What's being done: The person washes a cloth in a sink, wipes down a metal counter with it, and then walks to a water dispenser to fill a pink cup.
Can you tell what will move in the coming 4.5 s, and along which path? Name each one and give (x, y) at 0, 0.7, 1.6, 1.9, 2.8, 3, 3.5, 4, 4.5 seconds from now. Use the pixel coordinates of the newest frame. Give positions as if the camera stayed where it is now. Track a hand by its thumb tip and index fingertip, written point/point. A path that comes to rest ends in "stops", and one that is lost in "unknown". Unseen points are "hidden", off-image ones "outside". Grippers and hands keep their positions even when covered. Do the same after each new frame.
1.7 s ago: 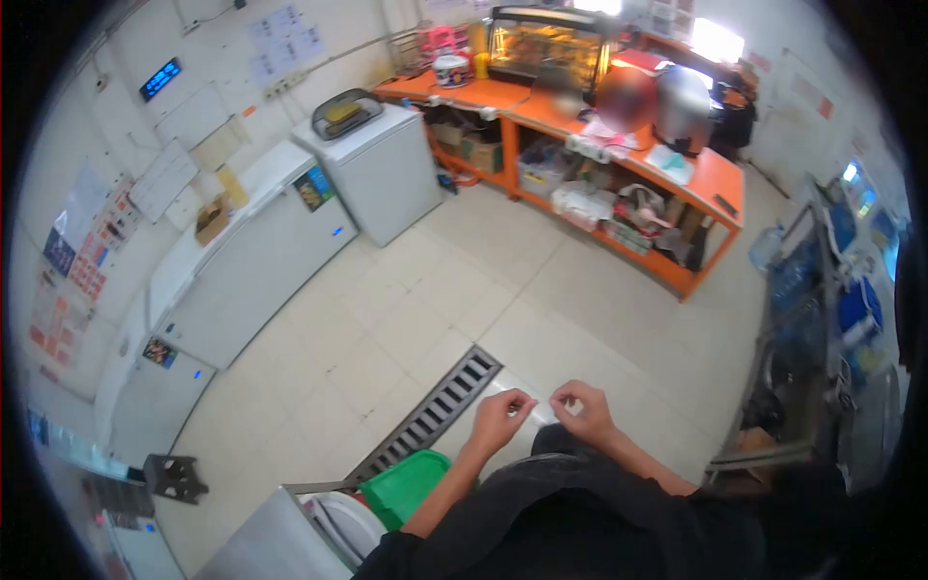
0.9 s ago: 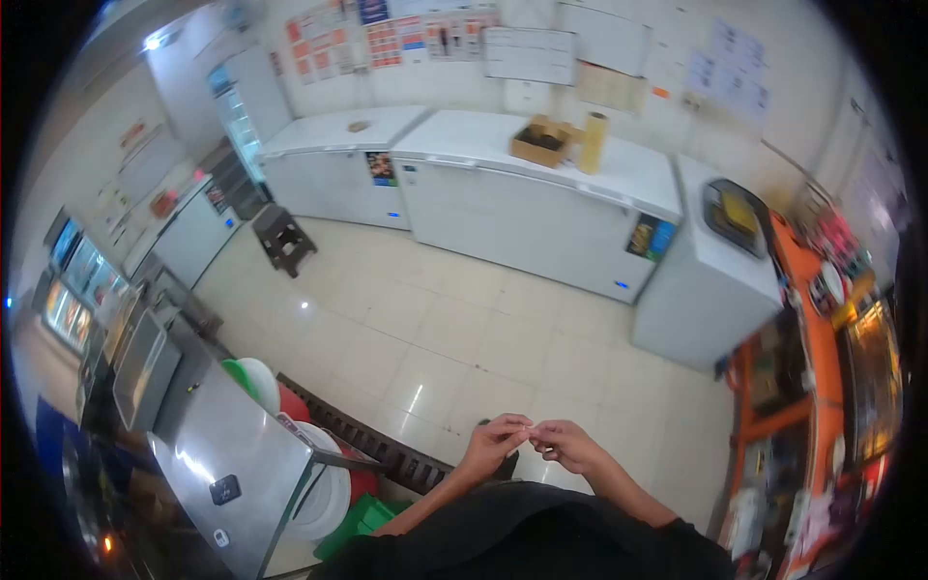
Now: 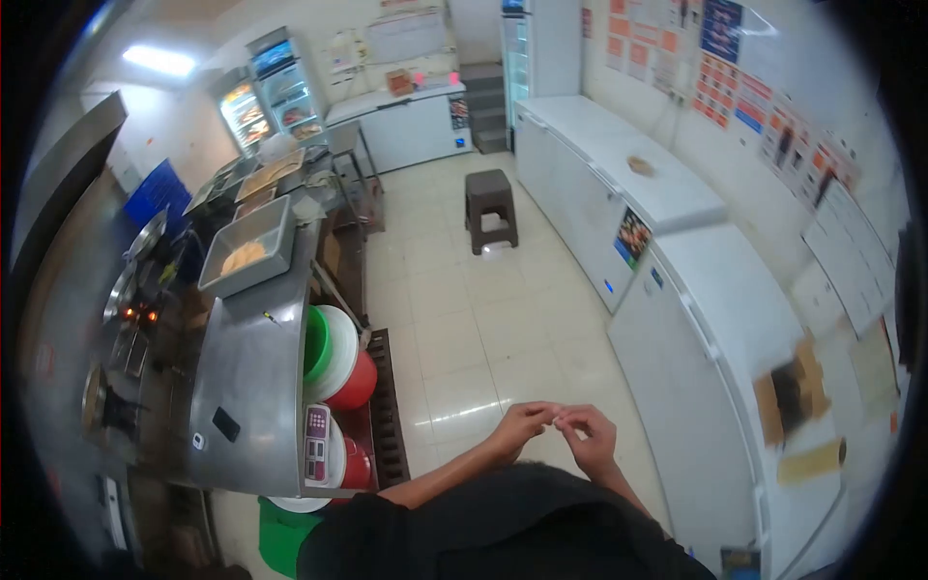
left hand: (553, 407)/(560, 409) (471, 199)/(480, 203) (398, 121)/(402, 122) (388, 113)/(391, 115) (405, 86)/(406, 88) (406, 82)/(407, 84) (417, 72)/(417, 73) (436, 68)/(435, 69) (441, 69)/(440, 71)
right hand: (562, 418)/(563, 416) (480, 202)/(478, 201) (403, 116)/(402, 113) (391, 109)/(390, 108) (407, 81)/(407, 82) (410, 81)/(411, 81) (418, 72)/(419, 74) (437, 70)/(440, 71) (445, 70)/(447, 71)

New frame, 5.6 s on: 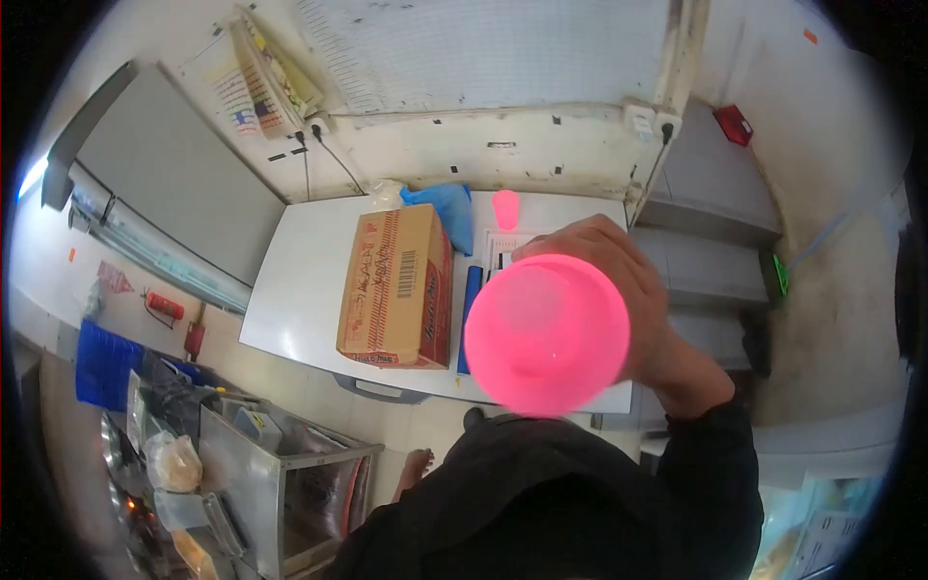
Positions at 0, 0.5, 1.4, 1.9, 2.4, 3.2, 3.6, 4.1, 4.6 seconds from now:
pink plastic cup: (547, 335) (239, 447) (159, 502) (274, 528) outside outside outside outside hidden
left hand: (432, 448)/(435, 453) (414, 444)/(418, 447) (375, 470)/(379, 472) outside outside outside outside outside outside
right hand: (524, 330)/(539, 258) (183, 394)/(180, 378) (135, 483)/(121, 467) (291, 561)/(259, 523) outside outside outside outside unknown

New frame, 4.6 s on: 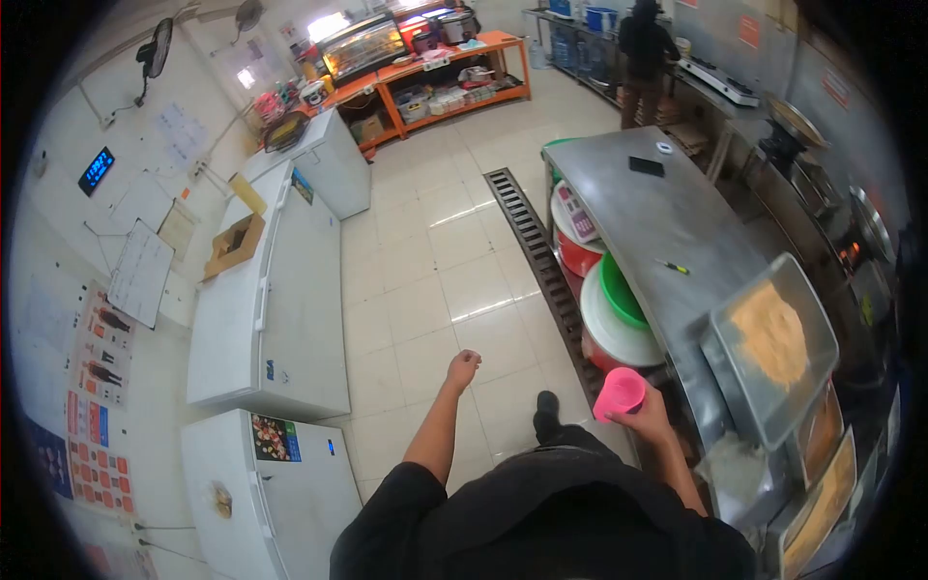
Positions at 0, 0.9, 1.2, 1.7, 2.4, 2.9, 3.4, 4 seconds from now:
pink plastic cup: (619, 393) (531, 146) (538, 125) (524, 80) (519, 63) (536, 42) (547, 33) (567, 26)
left hand: (477, 351)/(479, 354) (439, 256)/(440, 263) (444, 151)/(449, 153) (436, 219)/(434, 225) (473, 81)/(475, 84) (478, 104)/(475, 111) (504, 85)/(500, 89) (539, 51)/(537, 54)
right hand: (608, 411)/(618, 377) (523, 153)/(531, 144) (531, 128)/(541, 123) (518, 83)/(525, 80) (512, 64)/(523, 63) (532, 43)/(537, 41) (543, 34)/(548, 32) (563, 26)/(568, 26)

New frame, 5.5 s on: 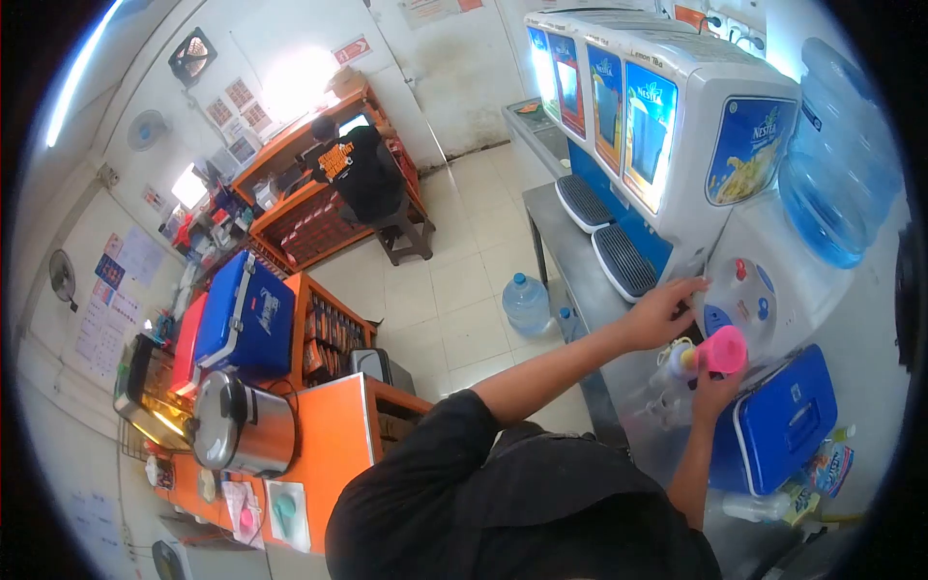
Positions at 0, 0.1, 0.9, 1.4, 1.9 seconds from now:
pink plastic cup: (721, 351) (725, 341) (728, 355) (738, 338) (747, 340)
left hand: (688, 312)/(706, 281) (702, 301)/(719, 265) (747, 317)/(760, 288) (761, 293)/(763, 277) (770, 314)/(773, 304)
right hand: (704, 350)/(738, 340) (708, 338)/(740, 332) (716, 340)/(743, 344) (725, 332)/(746, 330) (736, 335)/(761, 338)

